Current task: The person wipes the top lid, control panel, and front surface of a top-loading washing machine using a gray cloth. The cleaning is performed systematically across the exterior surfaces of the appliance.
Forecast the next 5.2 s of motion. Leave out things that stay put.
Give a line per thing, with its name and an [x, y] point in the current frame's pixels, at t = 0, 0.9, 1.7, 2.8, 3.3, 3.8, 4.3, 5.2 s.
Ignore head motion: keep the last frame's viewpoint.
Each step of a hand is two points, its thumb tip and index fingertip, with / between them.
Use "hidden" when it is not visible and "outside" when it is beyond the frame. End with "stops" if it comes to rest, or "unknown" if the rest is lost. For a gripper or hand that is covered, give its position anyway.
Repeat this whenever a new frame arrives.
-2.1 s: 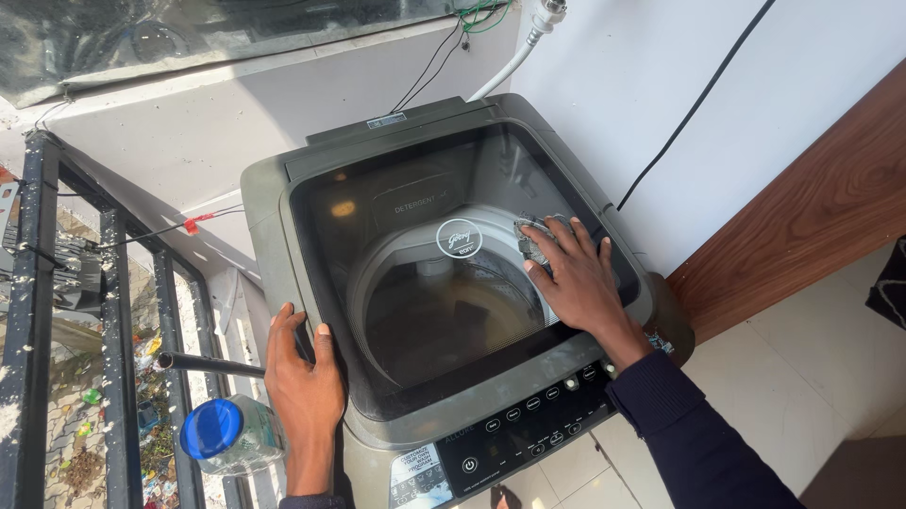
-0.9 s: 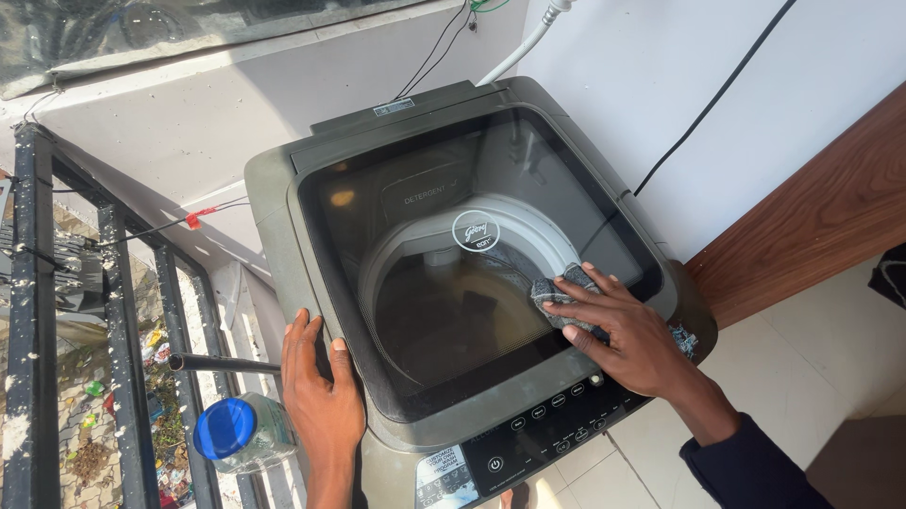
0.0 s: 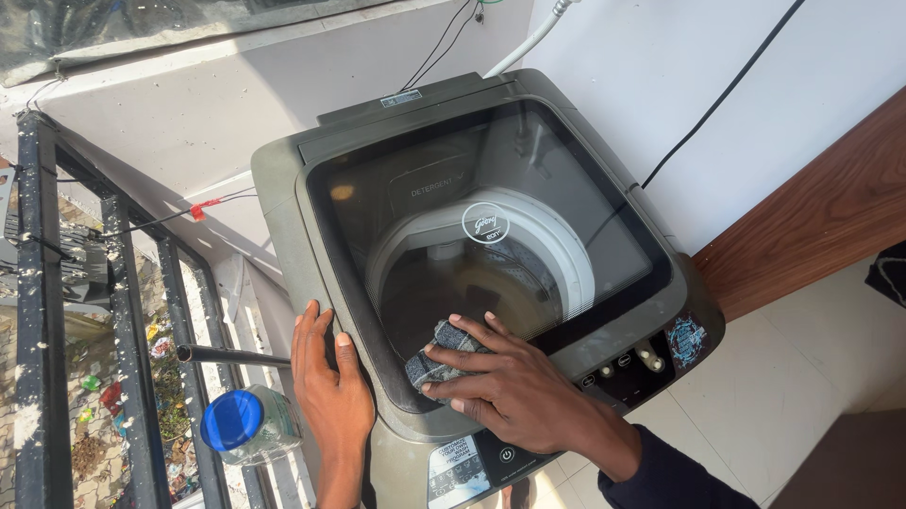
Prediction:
gray cloth: [443, 356] [367, 326] [499, 374] [675, 261] [711, 282] [701, 320] [615, 387] [397, 485]
left hand: [339, 334]/[328, 314] [305, 348]/[317, 325] [320, 344]/[324, 329] [335, 357]/[319, 335] [350, 402]/[333, 378] [348, 396]/[333, 374] [349, 403]/[330, 384] [281, 437]/[301, 398]
right hand: [456, 409]/[432, 399] [375, 377]/[345, 350] [496, 419]/[478, 400] [676, 281]/[661, 261] [712, 295]/[705, 275] [689, 342]/[690, 314] [595, 427]/[586, 396] outside

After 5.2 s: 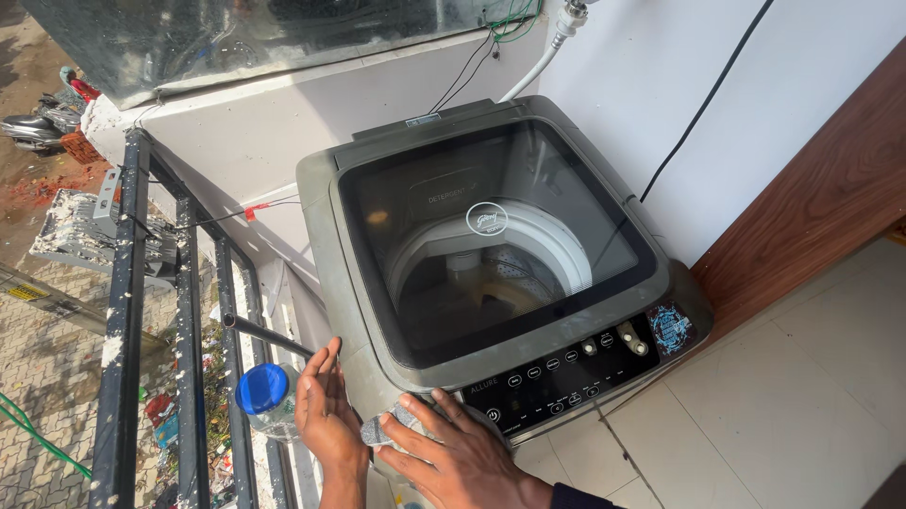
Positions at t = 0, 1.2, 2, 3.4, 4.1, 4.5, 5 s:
gray cloth: [395, 427] [390, 401] [553, 381] [653, 230] [630, 241] [570, 291] [454, 345]
left hand: [303, 378]/[322, 351] [331, 368]/[338, 352] [399, 353]/[377, 340] [376, 326]/[374, 328] [369, 330]/[367, 333] [370, 334]/[366, 334] [356, 332]/[348, 328]
right hand: [413, 481]/[387, 452] [391, 466]/[385, 449] [542, 420]/[528, 395] [648, 241]/[647, 220] [616, 260]/[621, 230] [558, 314]/[554, 291] [442, 382]/[435, 353]

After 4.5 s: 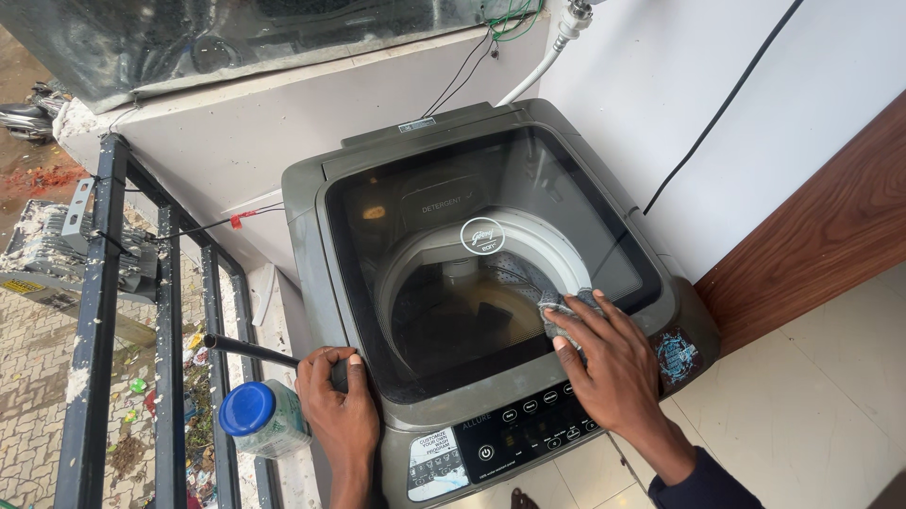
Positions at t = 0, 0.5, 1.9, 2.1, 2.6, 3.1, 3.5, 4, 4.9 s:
gray cloth: [569, 314] [444, 374] [556, 203] [578, 184] [534, 165] [396, 199] [358, 213] [370, 181] [529, 112]
left hand: [355, 358]/[352, 358] [341, 357]/[332, 352] [363, 277]/[359, 269] [374, 277]/[361, 264] [348, 220]/[335, 214] [345, 215]/[334, 211] [349, 209]/[327, 207] [357, 226]/[333, 221] [312, 178]/[301, 177]
right hand: [556, 339]/[552, 312] [431, 417]/[424, 381] [540, 224]/[540, 192] [557, 201]/[565, 171] [514, 188]/[515, 155] [390, 235]/[376, 204] [365, 261]/[357, 245] [365, 210]/[351, 184] [522, 111]/[530, 98]

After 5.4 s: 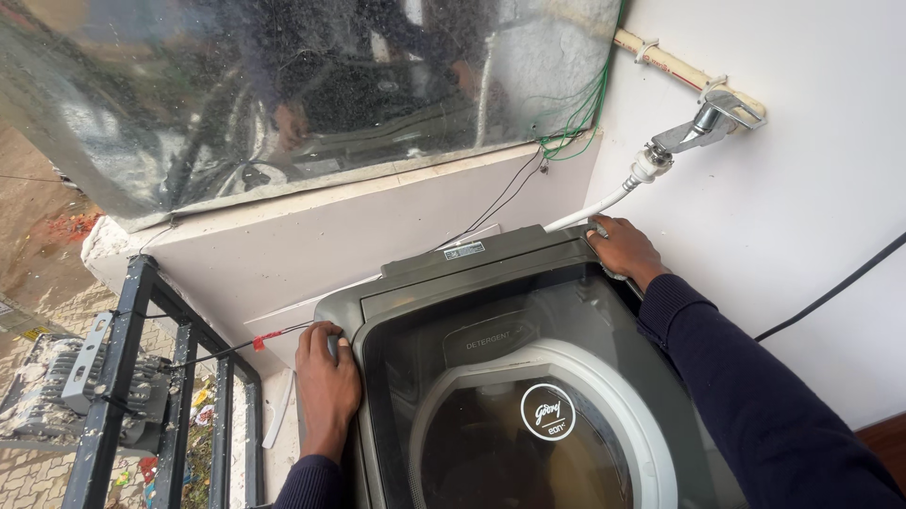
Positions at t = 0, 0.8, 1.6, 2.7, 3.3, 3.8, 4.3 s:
gray cloth: [600, 235] [540, 239] [486, 247] [423, 265] [380, 281] [342, 296] [327, 322]
left hand: [342, 336]/[338, 329] [342, 339]/[337, 328] [343, 341]/[334, 332] [346, 332]/[326, 320] [337, 339]/[307, 317] [328, 339]/[297, 317] [321, 324]/[285, 319]
right hand: [592, 234]/[598, 218] [535, 255]/[530, 237] [467, 268]/[477, 244] [398, 294]/[407, 267] [363, 307]/[366, 284] [336, 326]/[329, 309] [328, 351]/[328, 347]

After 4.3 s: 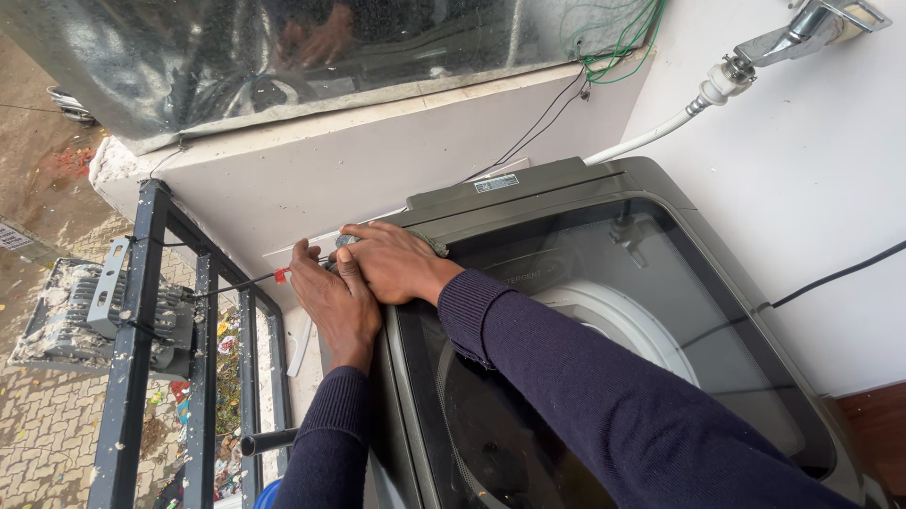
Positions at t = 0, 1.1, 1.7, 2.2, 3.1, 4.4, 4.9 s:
gray cloth: [347, 247] [513, 174] [605, 166] [652, 172] [467, 192] [363, 243] [503, 181]
left hand: [344, 247]/[304, 241] [369, 251]/[350, 251] [364, 251]/[347, 249] [370, 252]/[343, 248] [364, 258]/[349, 253] [354, 248]/[323, 246] [368, 252]/[342, 254]
right hand: [349, 277]/[349, 274] [507, 189]/[501, 174] [593, 175]/[589, 162] [643, 175]/[645, 162] [458, 207]/[456, 188] [363, 266]/[358, 254] [500, 195]/[491, 183]

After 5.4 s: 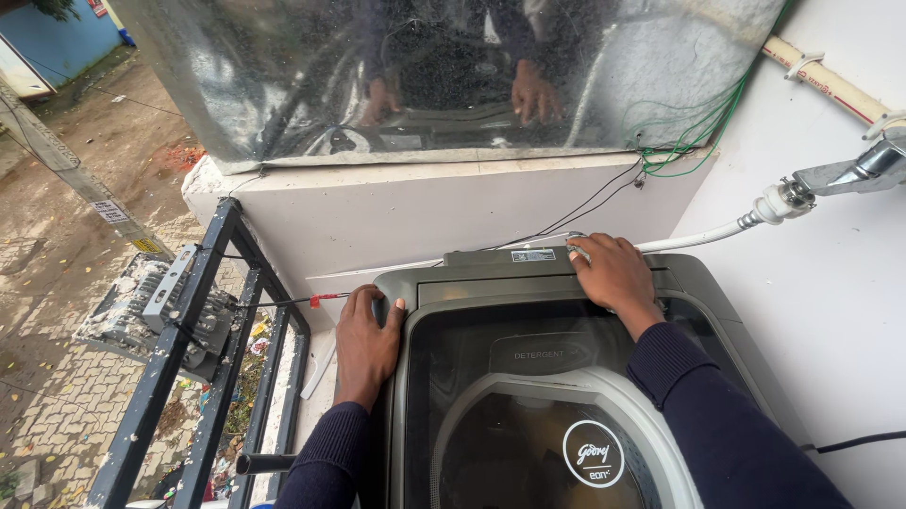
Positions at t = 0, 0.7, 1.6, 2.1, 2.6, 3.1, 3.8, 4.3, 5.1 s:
gray cloth: [580, 246] [508, 253] [526, 250] [651, 262] [685, 260] [594, 254] [483, 264] [414, 275] [385, 297]
left hand: [399, 301]/[378, 298] [399, 298]/[378, 294] [397, 302]/[382, 296] [396, 298]/[382, 293] [394, 299]/[380, 293] [395, 299]/[381, 294] [390, 304]/[376, 298] [388, 303]/[365, 286] [388, 304]/[350, 282]
right hand: [576, 256]/[573, 241] [481, 272]/[493, 248] [519, 264]/[515, 245] [644, 275]/[646, 254] [670, 273]/[683, 251] [586, 272]/[583, 248] [460, 287]/[462, 263] [395, 298]/[400, 274] [383, 340]/[368, 322]

